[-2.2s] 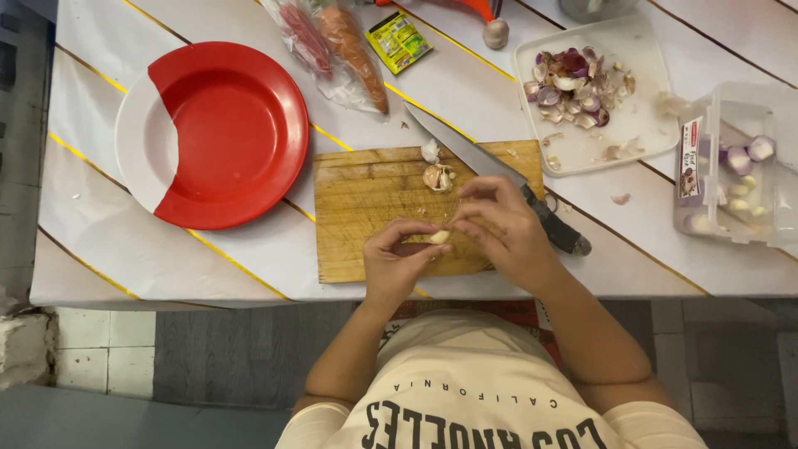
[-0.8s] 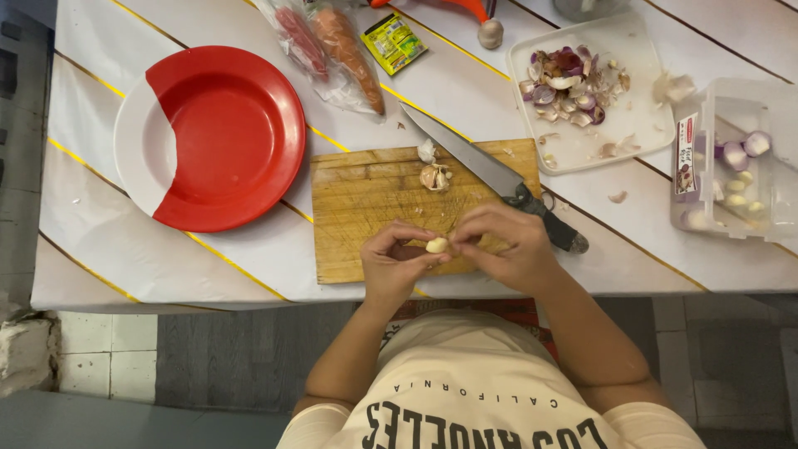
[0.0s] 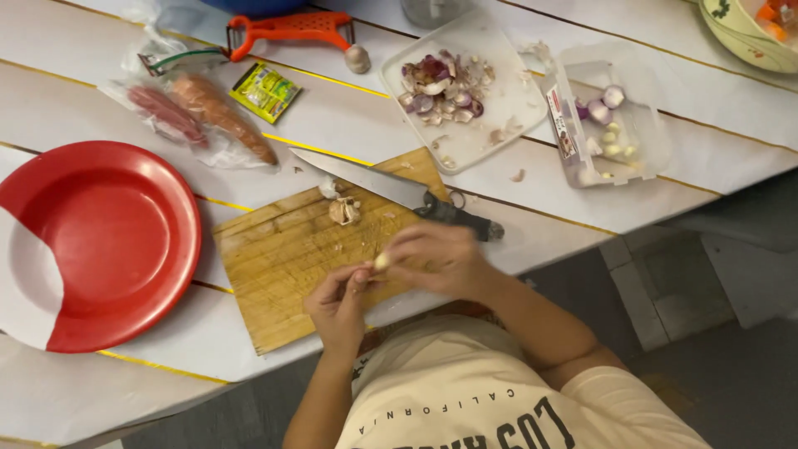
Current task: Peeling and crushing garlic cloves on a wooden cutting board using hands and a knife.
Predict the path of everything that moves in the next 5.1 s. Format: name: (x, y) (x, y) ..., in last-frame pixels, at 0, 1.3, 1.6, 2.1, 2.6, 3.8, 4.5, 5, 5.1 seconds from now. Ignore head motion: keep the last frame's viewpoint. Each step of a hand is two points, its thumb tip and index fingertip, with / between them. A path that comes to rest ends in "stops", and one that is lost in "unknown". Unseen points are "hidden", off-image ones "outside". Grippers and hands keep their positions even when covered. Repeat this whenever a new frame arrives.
black-handled kitchen knife: (401, 191) (403, 152) (392, 199) (373, 235) (391, 240) (388, 175) (403, 182) stops
plump garlic clove: (344, 211) (353, 231) (351, 233) (342, 231) (337, 227) (349, 235) (365, 235) (493, 171) (516, 175)
left hand: (362, 272)/(365, 266) (349, 256)/(345, 228) (354, 247)/(335, 227) (345, 235)/(340, 231) (333, 226)/(334, 233) (345, 248)/(333, 240) (348, 246)/(345, 242) (456, 103)/(456, 95) (472, 82)/(478, 65)
right hand: (389, 261)/(387, 253) (437, 207)/(430, 182) (423, 248)/(413, 208) (419, 261)/(379, 237) (444, 270)/(400, 238) (391, 204)/(391, 176) (356, 250)/(356, 236) (494, 180)/(500, 167) (518, 182)/(525, 172)

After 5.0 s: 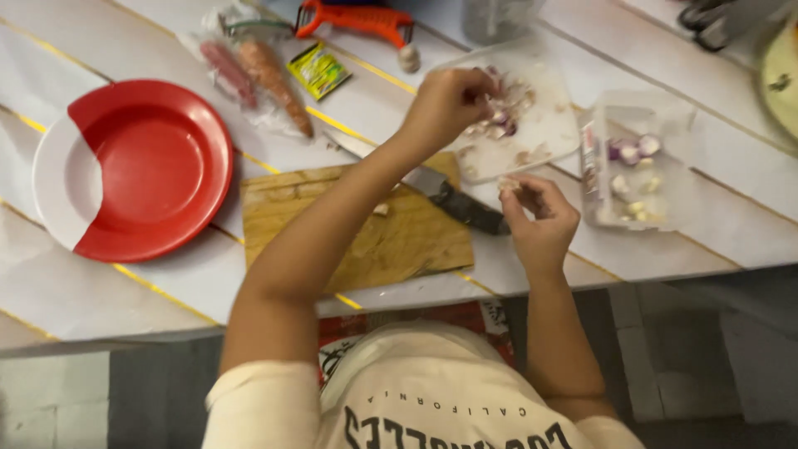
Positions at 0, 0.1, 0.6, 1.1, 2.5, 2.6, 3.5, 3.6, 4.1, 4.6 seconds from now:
plump garlic clove: (509, 186) (533, 196) (578, 218) (540, 229) (495, 223) (461, 225) (373, 237) (374, 237) (377, 237) (382, 234)
left hand: (487, 114)/(489, 107) (509, 100)/(518, 85) (499, 76)/(530, 58) (389, 197)/(389, 168) (391, 196)/(385, 193) (390, 211)/(382, 203) (370, 243)/(364, 231) stops
right hand: (506, 192)/(514, 181) (529, 200)/(537, 192) (576, 224)/(583, 211) (538, 237)/(547, 223) (493, 235)/(500, 216) (459, 238)/(467, 214) (375, 252)/(383, 233) (375, 250)/(384, 228) (383, 245)/(388, 227) (388, 240)/(388, 224)

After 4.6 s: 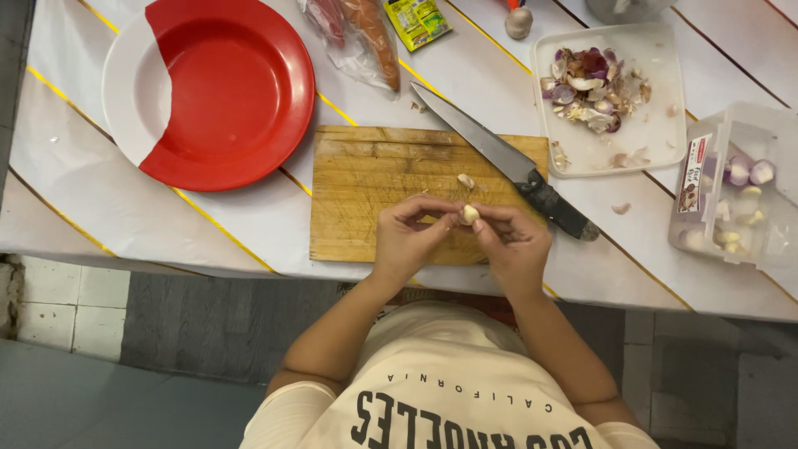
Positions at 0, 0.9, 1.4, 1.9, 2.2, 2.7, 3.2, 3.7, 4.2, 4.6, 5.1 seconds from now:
plump garlic clove: (470, 213) (469, 214) (474, 207) (470, 210) (473, 209) (464, 217) (471, 208) (467, 214) (473, 217) (473, 215) (439, 204)
left hand: (459, 217)/(456, 205) (456, 215)/(457, 204) (465, 213)/(470, 201) (451, 217)/(456, 212) (465, 221)/(463, 206) (448, 212)/(448, 207) (464, 217)/(464, 202) (459, 219)/(458, 209) (463, 224)/(462, 212) (450, 212)/(449, 203) (412, 194)/(409, 186)
right hand: (473, 221)/(475, 204) (478, 214)/(482, 196) (464, 219)/(477, 194) (465, 221)/(478, 198) (466, 221)/(481, 199) (459, 229)/(471, 203) (468, 221)/(480, 197) (463, 222)/(476, 204) (474, 221)/(481, 203) (477, 220)/(480, 198) (445, 213)/(440, 207)

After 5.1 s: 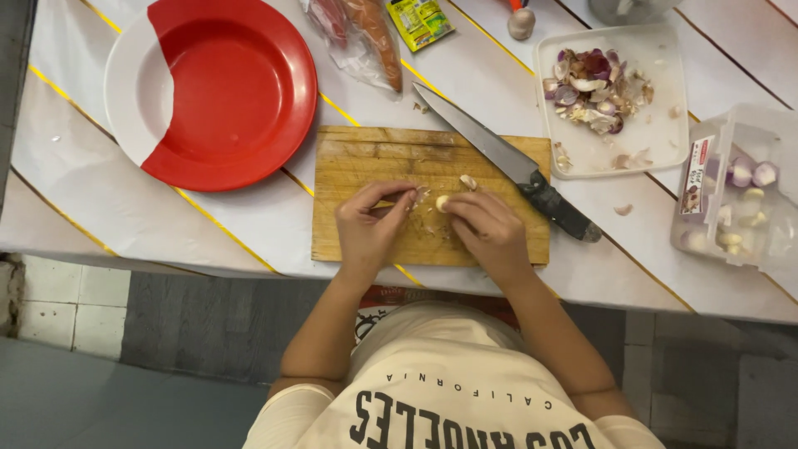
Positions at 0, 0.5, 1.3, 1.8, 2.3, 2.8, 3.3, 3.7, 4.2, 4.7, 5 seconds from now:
plump garlic clove: (443, 203) (443, 202) (451, 206) (452, 214) (452, 214) (451, 182) (455, 173) stops
left hand: (416, 193)/(413, 185) (429, 200)/(428, 187) (442, 208)/(441, 194) (447, 215)/(447, 205) (443, 211)/(442, 205) (435, 203)/(431, 194) (599, 103)/(596, 93) (627, 57)/(632, 58) (639, 56)/(637, 55) (658, 34)/(681, 24) (511, 137)/(518, 120)
right hand: (448, 212)/(444, 206) (447, 207)/(446, 196) (444, 218)/(453, 189) (448, 222)/(452, 205) (451, 225)/(456, 203) (452, 213)/(455, 176) (628, 215)/(644, 201) (635, 224)/(645, 207) (642, 224)/(646, 212) (644, 227)/(645, 216) (630, 227)/(635, 217)

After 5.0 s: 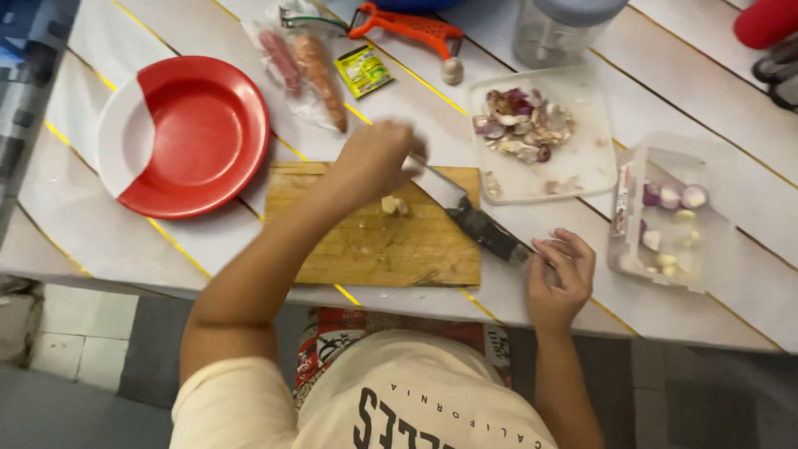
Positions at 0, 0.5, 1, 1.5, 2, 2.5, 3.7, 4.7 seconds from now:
black-handled kitchen knife: (449, 196) (449, 196) (434, 190) (449, 190) (425, 197) (439, 182) (399, 240) (292, 145)
slender garlic clove: (401, 207) (401, 207) (401, 207) (401, 207) (401, 207) hidden (386, 225) hidden
left hand: (418, 172)/(423, 157) (406, 199)/(409, 192) (400, 220)/(400, 205) (435, 227)/(430, 236) (373, 201)/(386, 165) (373, 230)/(371, 229) (365, 219)/(363, 226) (347, 186)/(351, 176)
right hand: (538, 253)/(536, 242) (512, 246)/(508, 236) (457, 241)/(454, 223) (563, 273)/(571, 247) (460, 240)/(462, 209) (466, 250)/(473, 218) (444, 323)/(441, 277) (393, 188)/(387, 158)

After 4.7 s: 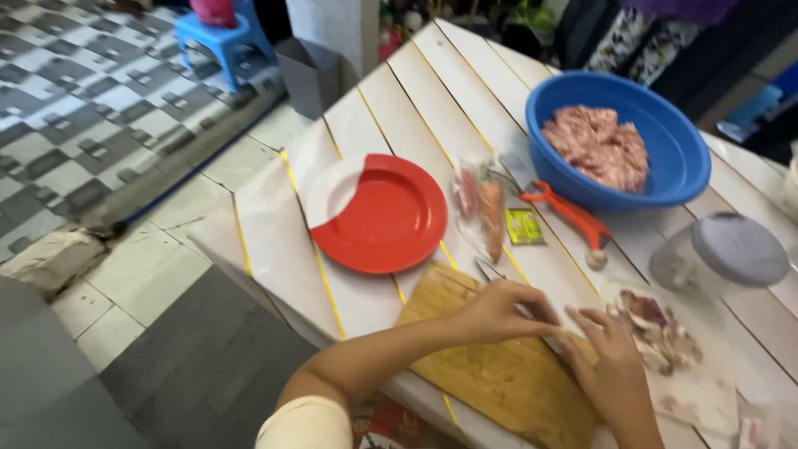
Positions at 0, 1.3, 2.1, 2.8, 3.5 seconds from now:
left hand: (560, 332)/(558, 324) (554, 317)/(561, 311) (560, 315)/(563, 311) (547, 303)/(550, 302) (542, 309)/(554, 291)
right hand: (561, 343)/(568, 317) (556, 320)/(564, 316) (564, 320)/(569, 317) (560, 324)/(563, 320) (566, 319)/(577, 318)

